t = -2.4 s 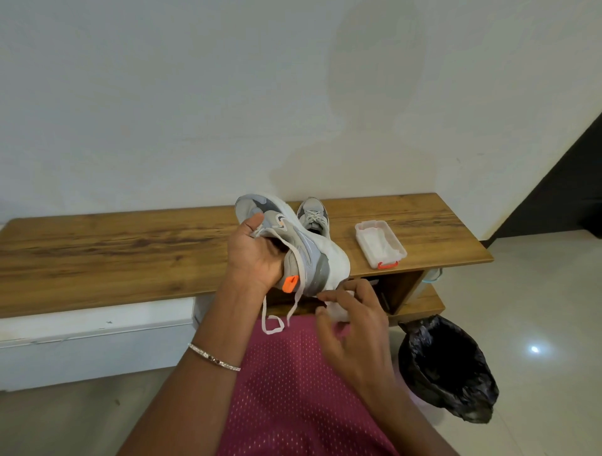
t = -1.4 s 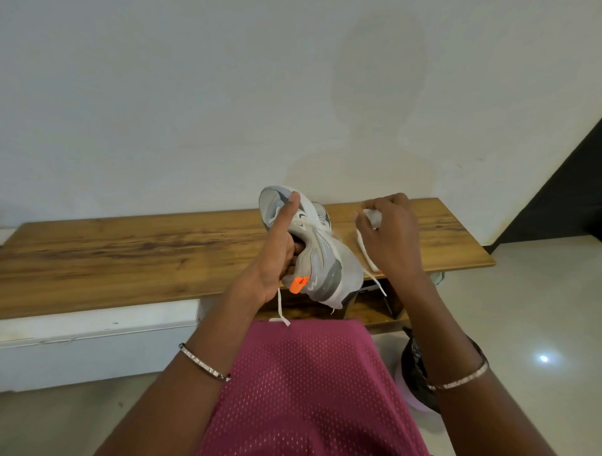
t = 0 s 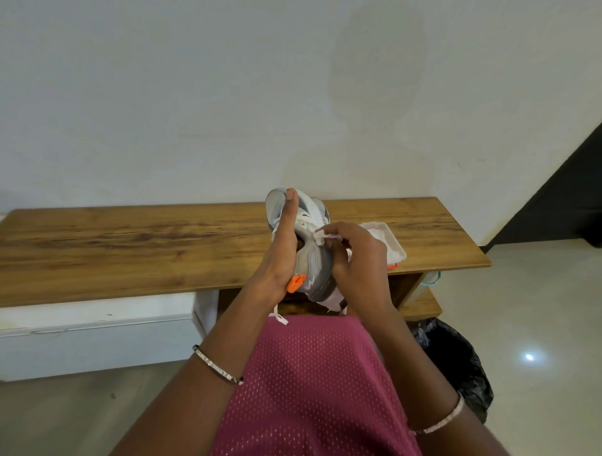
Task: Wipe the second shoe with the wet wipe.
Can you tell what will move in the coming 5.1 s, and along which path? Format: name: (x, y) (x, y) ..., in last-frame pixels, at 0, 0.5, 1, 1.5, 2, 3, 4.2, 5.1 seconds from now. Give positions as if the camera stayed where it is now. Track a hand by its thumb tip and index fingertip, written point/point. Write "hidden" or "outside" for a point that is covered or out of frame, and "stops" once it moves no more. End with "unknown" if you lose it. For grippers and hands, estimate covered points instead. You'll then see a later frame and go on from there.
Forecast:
grey and white sneaker: (307, 246) (299, 236) (291, 238) (302, 244) (304, 244) (314, 231) (302, 232) (311, 232)
white wet wipe: (323, 237) (311, 270) (335, 258) (328, 220) (326, 223) (301, 238) (319, 201) (337, 202)
left hand: (297, 190)/(332, 224) (281, 180)/(318, 213) (294, 193)/(303, 214) (296, 195)/(310, 217) (293, 172)/(316, 223) (292, 148)/(334, 224) (307, 147)/(318, 206) (315, 175)/(316, 217)
right hand: (334, 241)/(322, 230) (328, 270)/(315, 259) (345, 269)/(333, 253) (341, 225)/(330, 214) (338, 231)/(331, 217) (307, 252)/(309, 238) (324, 194)/(320, 188) (346, 206)/(342, 197)

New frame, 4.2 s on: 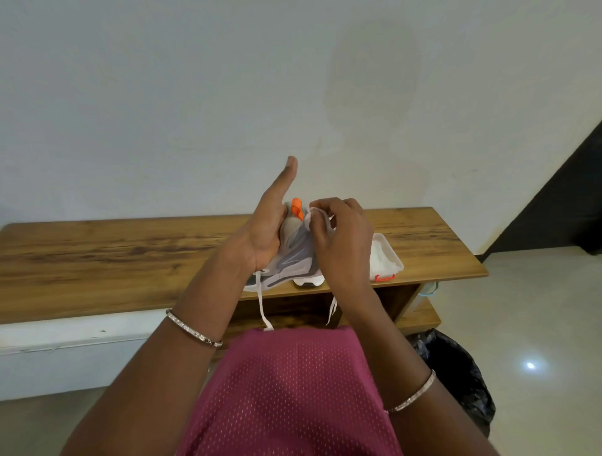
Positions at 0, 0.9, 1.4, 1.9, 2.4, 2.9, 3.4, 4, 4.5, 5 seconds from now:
grey and white sneaker: (297, 248) (307, 247) (301, 245) (299, 245) (298, 235) (298, 247) (279, 255) (275, 245) (273, 262) (272, 276)
white wet wipe: (314, 216) (333, 216) (321, 267) (336, 243) (328, 245) (316, 270) (290, 290) (287, 306) (320, 280) (297, 258)
left hand: (302, 164)/(314, 222) (310, 191)/(311, 232) (308, 198)/(291, 224) (300, 220)/(303, 233) (300, 233)/(307, 231) (286, 258)/(298, 243) (277, 254)/(284, 266) (219, 261)/(269, 253) (262, 251)/(284, 251) (297, 275)/(306, 261)
right hand: (319, 209)/(315, 203) (342, 221)/(337, 211) (339, 269)/(326, 256) (339, 248)/(328, 239) (327, 246)/(321, 232) (312, 257)/(291, 238) (301, 285)/(289, 277) (290, 305)/(283, 297) (325, 282)/(312, 257) (306, 260)/(293, 252)

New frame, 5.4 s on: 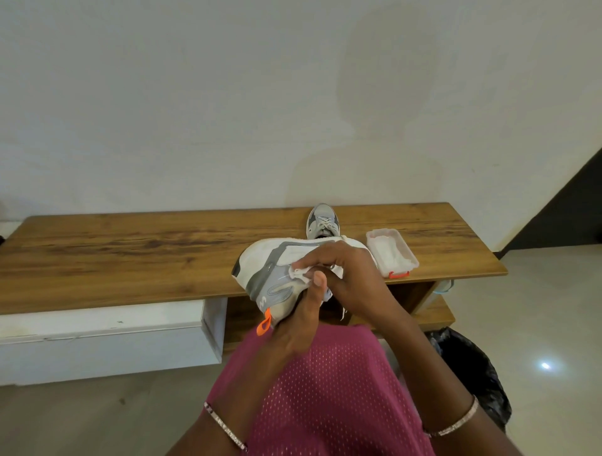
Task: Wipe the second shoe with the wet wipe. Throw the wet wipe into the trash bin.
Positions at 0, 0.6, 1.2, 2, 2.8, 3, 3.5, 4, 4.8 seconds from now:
grey and white sneaker: (292, 273) (290, 268) (293, 267) (289, 259) (280, 234) (279, 234) (283, 229) (281, 240) (281, 240)
white wet wipe: (301, 274) (305, 252) (282, 243) (296, 254) (359, 261) (356, 262) (359, 259) (425, 287) hidden
left hand: (324, 267)/(324, 255) (328, 268)/(329, 247) (327, 264)/(323, 251) (260, 233)/(305, 243) (248, 221)/(276, 220) (251, 220)/(276, 220) (286, 212)/(297, 216) (430, 288)/(432, 286) (429, 329)/(434, 328)
right hand: (312, 266)/(297, 261) (309, 250)/(299, 242) (284, 239)/(277, 232) (301, 253)/(292, 248) (364, 260)/(359, 250) (359, 261)/(355, 250) (363, 259)/(363, 252) (424, 297)/(428, 289) (493, 355)/(489, 347)

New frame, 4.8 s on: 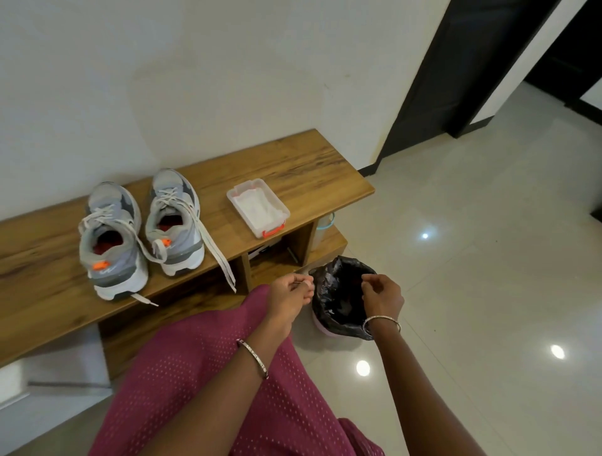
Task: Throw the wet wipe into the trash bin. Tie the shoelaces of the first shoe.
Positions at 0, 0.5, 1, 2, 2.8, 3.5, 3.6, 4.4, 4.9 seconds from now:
grey and white sneaker: (113, 242) (113, 242) (113, 242) (80, 262) (66, 259) stops
grey and white sneaker: (175, 223) (175, 223) (175, 223) (155, 253) (158, 252) (135, 250) (133, 250) (152, 249) (152, 249)
left hand: (307, 285)/(311, 282) (210, 299)/(215, 296) (118, 273)/(120, 264) (106, 297)/(94, 284) (151, 228)/(149, 234) (100, 300)/(105, 336) (112, 300)/(110, 334) (153, 247)/(143, 237) (154, 245)/(146, 237)
right hand: (366, 285)/(363, 278) (255, 289)/(249, 284) (170, 271)/(166, 256) (172, 283)/(165, 261) (169, 243)/(185, 240) (234, 251)/(241, 251) (234, 248)/(237, 240) (160, 224)/(166, 223) (167, 224)/(175, 219)

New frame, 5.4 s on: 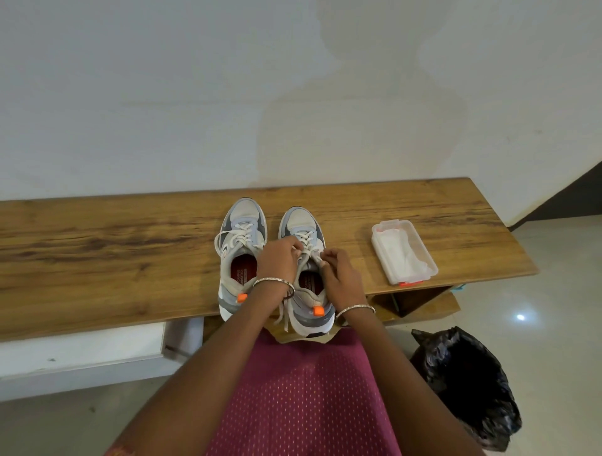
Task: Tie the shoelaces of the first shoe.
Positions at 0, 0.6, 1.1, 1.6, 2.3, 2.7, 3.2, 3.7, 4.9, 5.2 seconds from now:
left hand: (295, 250)/(302, 248) (298, 248)/(301, 245) (290, 253)/(299, 238) (302, 245)/(304, 237) (335, 271)/(299, 240) (332, 271)/(298, 240) (334, 273)/(300, 244) (302, 249)/(297, 258) (303, 208)/(306, 233) (287, 236)/(282, 243)
right hand: (322, 263)/(325, 255) (319, 270)/(326, 253) (320, 269)/(324, 253) (317, 266)/(321, 253) (361, 257)/(352, 271) (349, 210)/(340, 217) (349, 214)/(334, 220) (292, 275)/(328, 259) (293, 270)/(320, 260) (318, 248)/(327, 262)

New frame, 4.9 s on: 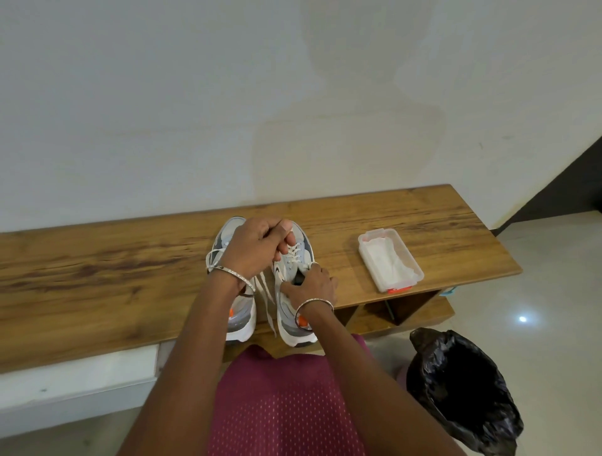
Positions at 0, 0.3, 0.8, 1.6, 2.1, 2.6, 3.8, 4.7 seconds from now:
grey and white sneaker: (296, 282) (294, 284) (294, 284) (292, 295) stops
left hand: (285, 223)/(289, 246) (272, 251)/(268, 258) (289, 271)/(282, 266) (279, 217)/(282, 240) (280, 123)/(303, 152) (277, 70)/(275, 33) (310, 90)/(314, 90) (322, 136)/(315, 138)
right hand: (282, 283)/(308, 273) (305, 260)/(315, 274) (351, 240)/(338, 251) (343, 210)/(341, 238) (351, 127)/(327, 170) (345, 87)/(339, 65) (327, 101)/(324, 98) (328, 128)/(310, 150)

